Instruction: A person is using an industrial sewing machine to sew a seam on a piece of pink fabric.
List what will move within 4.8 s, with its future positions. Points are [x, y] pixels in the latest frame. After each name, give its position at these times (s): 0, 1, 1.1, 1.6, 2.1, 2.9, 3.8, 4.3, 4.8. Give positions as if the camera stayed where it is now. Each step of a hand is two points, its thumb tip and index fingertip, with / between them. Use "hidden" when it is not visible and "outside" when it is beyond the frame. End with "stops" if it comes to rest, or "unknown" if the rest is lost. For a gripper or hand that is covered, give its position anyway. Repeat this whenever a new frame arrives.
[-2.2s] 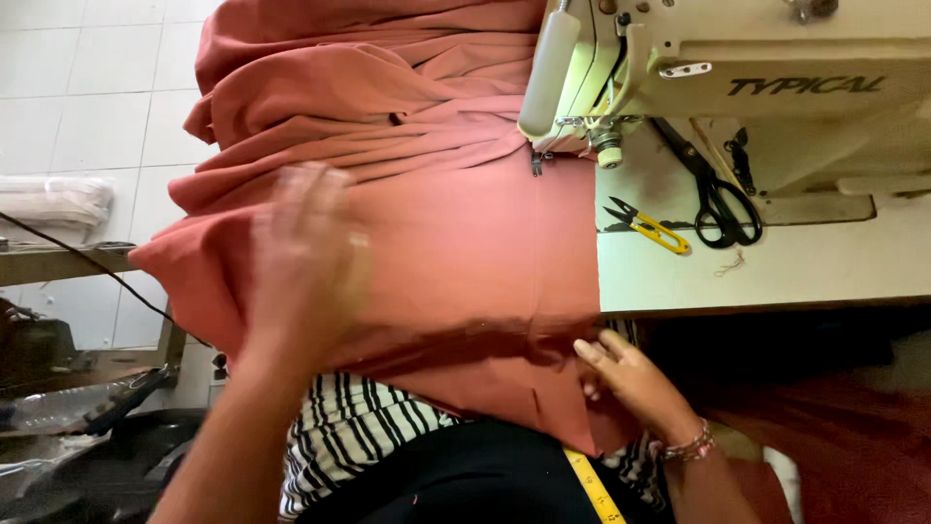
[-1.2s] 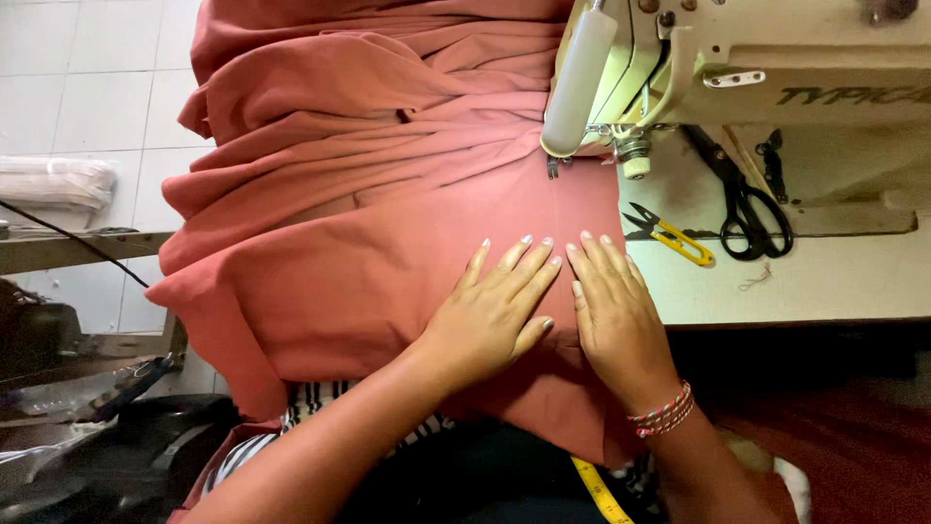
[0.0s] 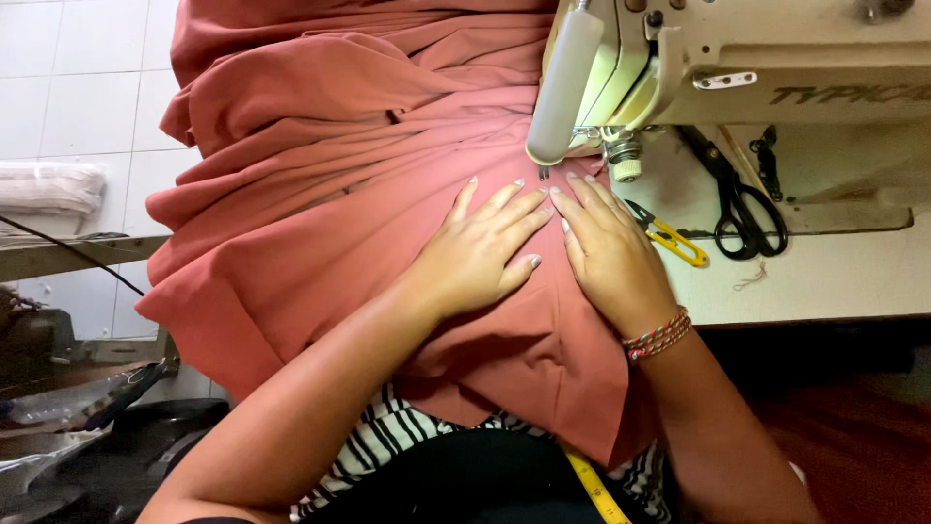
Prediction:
left hand: [533, 262]/[547, 214] [541, 337]/[542, 292] [519, 331]/[525, 307] [535, 347]/[558, 300] [534, 344]/[558, 301] [534, 282]/[547, 246] [421, 329]/[420, 268] [334, 261]/[349, 217] [540, 300]/[535, 238]
right hand: [566, 222]/[550, 193] [545, 296]/[553, 259] [518, 335]/[494, 305] [623, 321]/[611, 290] [579, 302]/[563, 273] [572, 245]/[556, 218] [622, 357]/[623, 352] [612, 378]/[600, 348] [554, 359]/[546, 345]

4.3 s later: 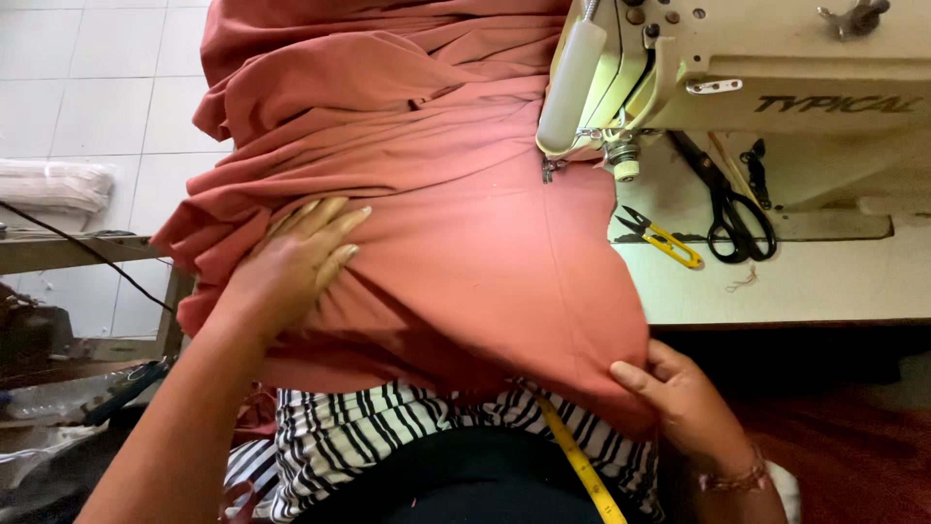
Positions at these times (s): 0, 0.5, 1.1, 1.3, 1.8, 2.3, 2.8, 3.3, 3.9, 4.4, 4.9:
left hand: [352, 251]/[366, 210] [546, 293]/[542, 234] [539, 298]/[539, 239] [539, 294]/[538, 235] [541, 316]/[555, 262] [544, 314]/[557, 263] [550, 313]/[560, 265] [546, 294]/[556, 247] [537, 263]/[548, 221] [544, 289]/[557, 244] [540, 267]/[553, 226]
right hand: [614, 370]/[601, 343] [558, 352]/[550, 340] [567, 337]/[535, 336] [563, 338]/[548, 325] [579, 364]/[569, 353] [568, 269]/[564, 242] [578, 276]/[565, 246] [573, 257]/[560, 230] [569, 229]/[559, 205] [570, 269]/[560, 239] [571, 248]/[562, 227]

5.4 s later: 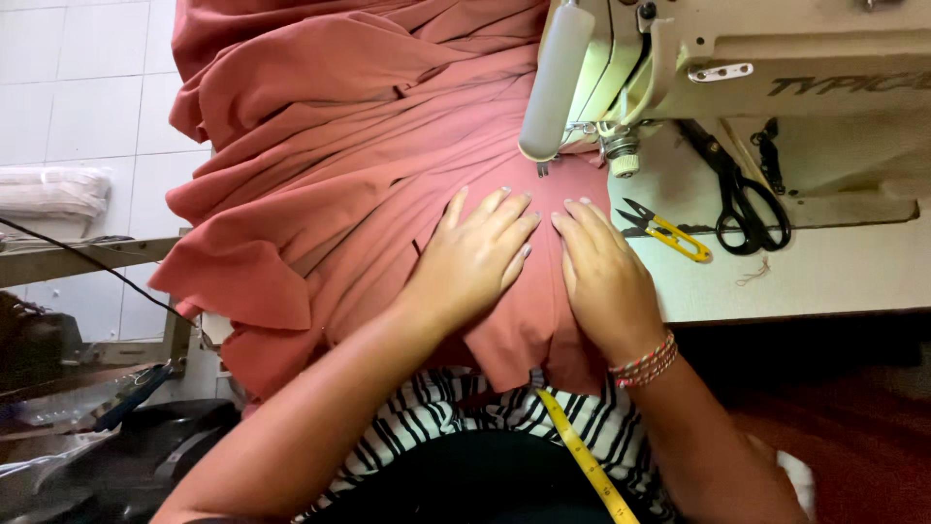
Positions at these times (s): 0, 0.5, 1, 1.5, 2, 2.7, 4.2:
left hand: [527, 251]/[539, 219] [448, 276]/[461, 238] [534, 308]/[545, 254] [531, 315]/[548, 275] [531, 284]/[541, 246] [524, 254]/[539, 234] [533, 336]/[550, 301]
right hand: [567, 242]/[554, 217] [564, 278]/[553, 246] [561, 282]/[552, 250] [559, 281]/[550, 249] [556, 248]/[548, 219] [567, 231]/[562, 211] [558, 330]/[564, 327]

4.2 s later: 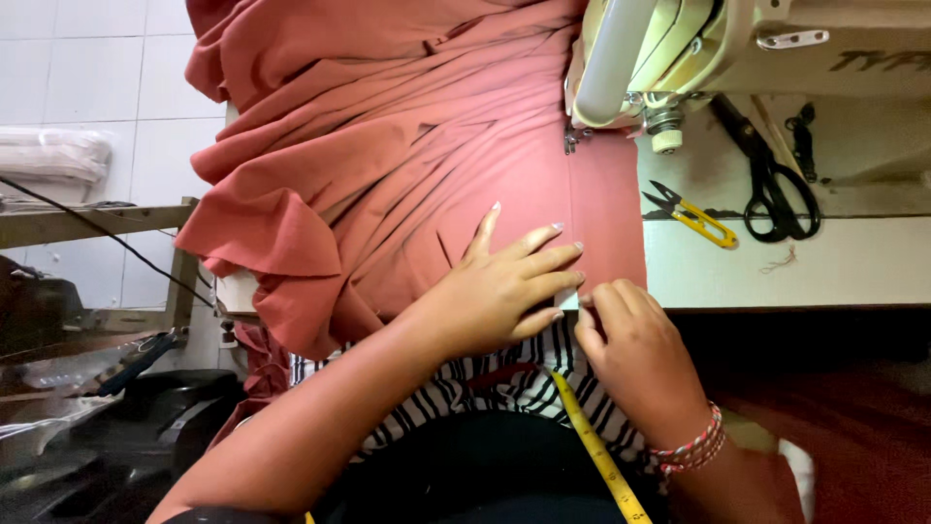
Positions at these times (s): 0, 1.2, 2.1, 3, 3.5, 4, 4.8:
pink fabric garment: [404, 146] [408, 126] [407, 105] [396, 102] [392, 98] [398, 76] [329, 68]
yellow thread snips: [694, 217] [694, 217] [694, 217] [694, 217] [694, 217] [683, 212] [544, 169]
left hand: [557, 316]/[575, 281] [558, 260]/[571, 227] [550, 232]/[566, 205] [550, 204]/[559, 171] [549, 193]/[560, 156] [550, 98]/[532, 88] [429, 66]/[413, 77]
right hand: [582, 311]/[589, 308] [599, 262]/[580, 238] [593, 241]/[574, 216] [590, 186]/[571, 165] [595, 183]/[576, 155] [669, 210]/[682, 189] [545, 134]/[513, 144]

